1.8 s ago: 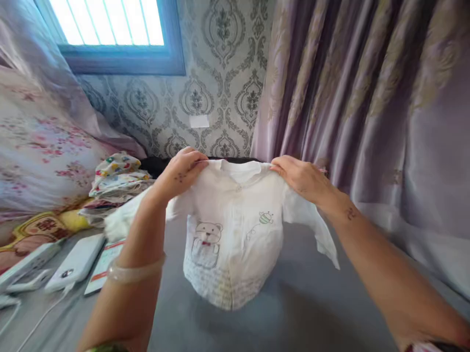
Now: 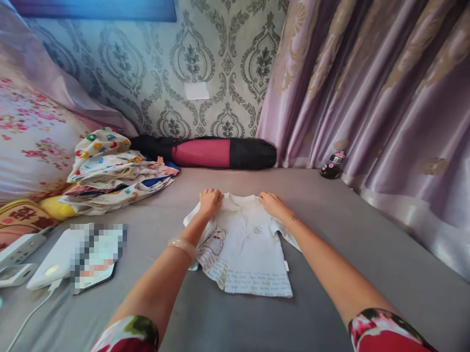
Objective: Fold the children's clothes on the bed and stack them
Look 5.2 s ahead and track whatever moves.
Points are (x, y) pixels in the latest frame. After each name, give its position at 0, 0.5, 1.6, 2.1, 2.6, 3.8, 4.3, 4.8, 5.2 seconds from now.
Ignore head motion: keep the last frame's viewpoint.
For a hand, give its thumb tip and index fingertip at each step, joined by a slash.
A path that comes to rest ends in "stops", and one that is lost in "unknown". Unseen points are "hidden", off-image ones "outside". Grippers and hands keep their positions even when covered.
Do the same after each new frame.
white long-sleeved baby shirt: (241, 240) (237, 233) (239, 221) (238, 218) (238, 219) (237, 222) (236, 223) (234, 222) (234, 219)
left hand: (222, 196)/(221, 198) (221, 192)/(220, 193) (206, 190)/(199, 199) (190, 216)/(179, 219) (175, 191)/(174, 192) (211, 200)/(214, 194) (203, 201)/(209, 195) (203, 194)/(206, 197) (210, 199)/(207, 194)
right hand: (259, 199)/(259, 201) (253, 195)/(254, 196) (275, 194)/(280, 202) (299, 221)/(302, 221) (309, 200)/(310, 200) (254, 187)/(252, 186) (227, 186)/(225, 188) (230, 186)/(227, 187) (237, 189)/(236, 185)

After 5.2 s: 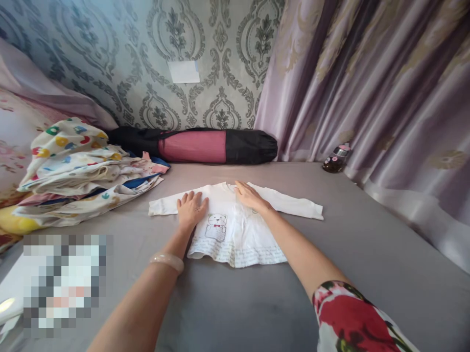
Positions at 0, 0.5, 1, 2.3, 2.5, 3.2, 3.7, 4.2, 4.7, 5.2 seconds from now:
left hand: (206, 199)/(202, 194) (205, 196)/(201, 192) (187, 212)/(184, 216) (208, 241)/(210, 231) (229, 253)/(230, 234) (239, 270)/(237, 258) (238, 272)/(232, 268) (228, 250)/(228, 257) (236, 258)/(238, 258) (198, 237)/(200, 228)
right hand: (236, 188)/(234, 183) (258, 198)/(260, 190) (284, 217)/(281, 220) (276, 243)/(266, 234) (246, 241)/(242, 223) (241, 203)/(242, 193) (244, 270)/(240, 245) (249, 247)/(248, 253) (250, 242)/(246, 241) (225, 249)/(222, 242)

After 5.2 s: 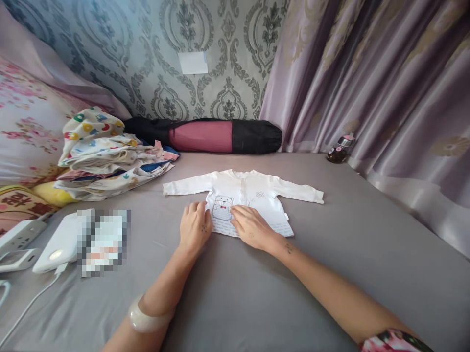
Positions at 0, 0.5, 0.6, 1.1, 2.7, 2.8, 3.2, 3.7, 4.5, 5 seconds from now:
left hand: (207, 212)/(209, 206) (202, 217)/(202, 206) (201, 217)/(205, 207) (200, 215)/(203, 211) (256, 211)/(255, 200) (262, 212)/(259, 201) (265, 213)/(260, 201) (265, 213)/(265, 202) (276, 192)/(271, 179) (271, 194)/(271, 179)
right hand: (232, 221)/(228, 217) (209, 194)/(214, 184) (208, 191)/(214, 181) (214, 184)/(214, 179) (313, 203)/(305, 203) (319, 201)/(313, 200) (315, 195)/(317, 193) (309, 170)/(309, 171) (319, 173)/(318, 170) (291, 161)/(289, 159)

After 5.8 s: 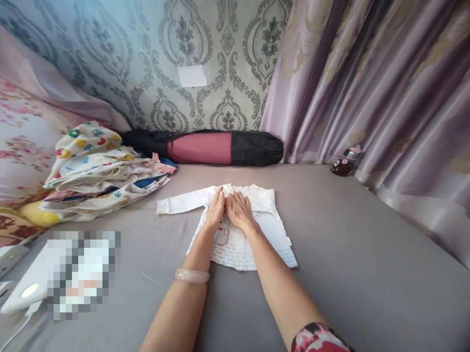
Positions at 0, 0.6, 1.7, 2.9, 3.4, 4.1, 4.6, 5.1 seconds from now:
left hand: (222, 191)/(223, 187) (234, 202)/(232, 192) (241, 209)/(235, 198) (220, 204)/(222, 196) (244, 212)/(238, 201) (232, 228)/(225, 213) (225, 227)/(221, 214) (224, 223)/(222, 217)
right hand: (228, 198)/(229, 193) (246, 199)/(250, 191) (250, 194)/(257, 187) (223, 192)/(223, 184) (255, 202)/(258, 193) (250, 231)/(254, 216) (242, 239)/(245, 220) (231, 212)/(231, 205)

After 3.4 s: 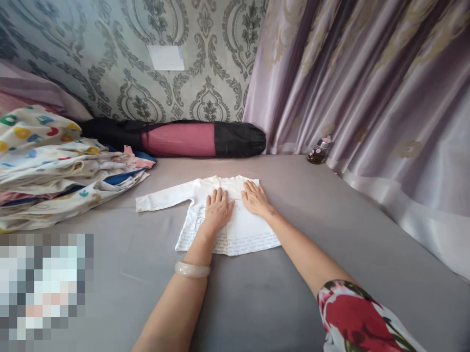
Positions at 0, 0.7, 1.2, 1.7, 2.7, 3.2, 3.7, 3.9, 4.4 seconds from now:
left hand: (232, 202)/(226, 192) (221, 219)/(213, 205) (214, 219)/(209, 206) (213, 215)/(210, 210) (205, 209)/(204, 207) (211, 212)/(211, 199) (211, 213)/(213, 206) (207, 213)/(210, 209) (192, 207)/(196, 203)
right hand: (242, 192)/(244, 183) (239, 220)/(242, 205) (232, 228)/(234, 210) (219, 203)/(219, 196) (202, 188)/(200, 182) (137, 203)/(141, 200) (149, 196)/(148, 195) (163, 184)/(162, 183) (199, 170)/(192, 162)

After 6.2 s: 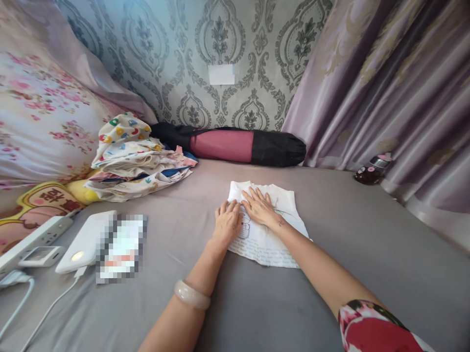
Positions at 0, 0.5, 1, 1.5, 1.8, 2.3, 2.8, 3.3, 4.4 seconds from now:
left hand: (240, 214)/(242, 205) (239, 215)/(237, 205) (234, 214)/(231, 207) (230, 213)/(229, 204) (235, 213)/(234, 202) (242, 218)/(240, 208) stops
right hand: (243, 202)/(242, 193) (241, 197)/(240, 193) (232, 193)/(230, 187) (228, 191)/(227, 184) (241, 195)/(240, 187) (258, 192)/(254, 188) (256, 191)/(255, 185) (263, 190)/(265, 185) (262, 208)/(261, 196)

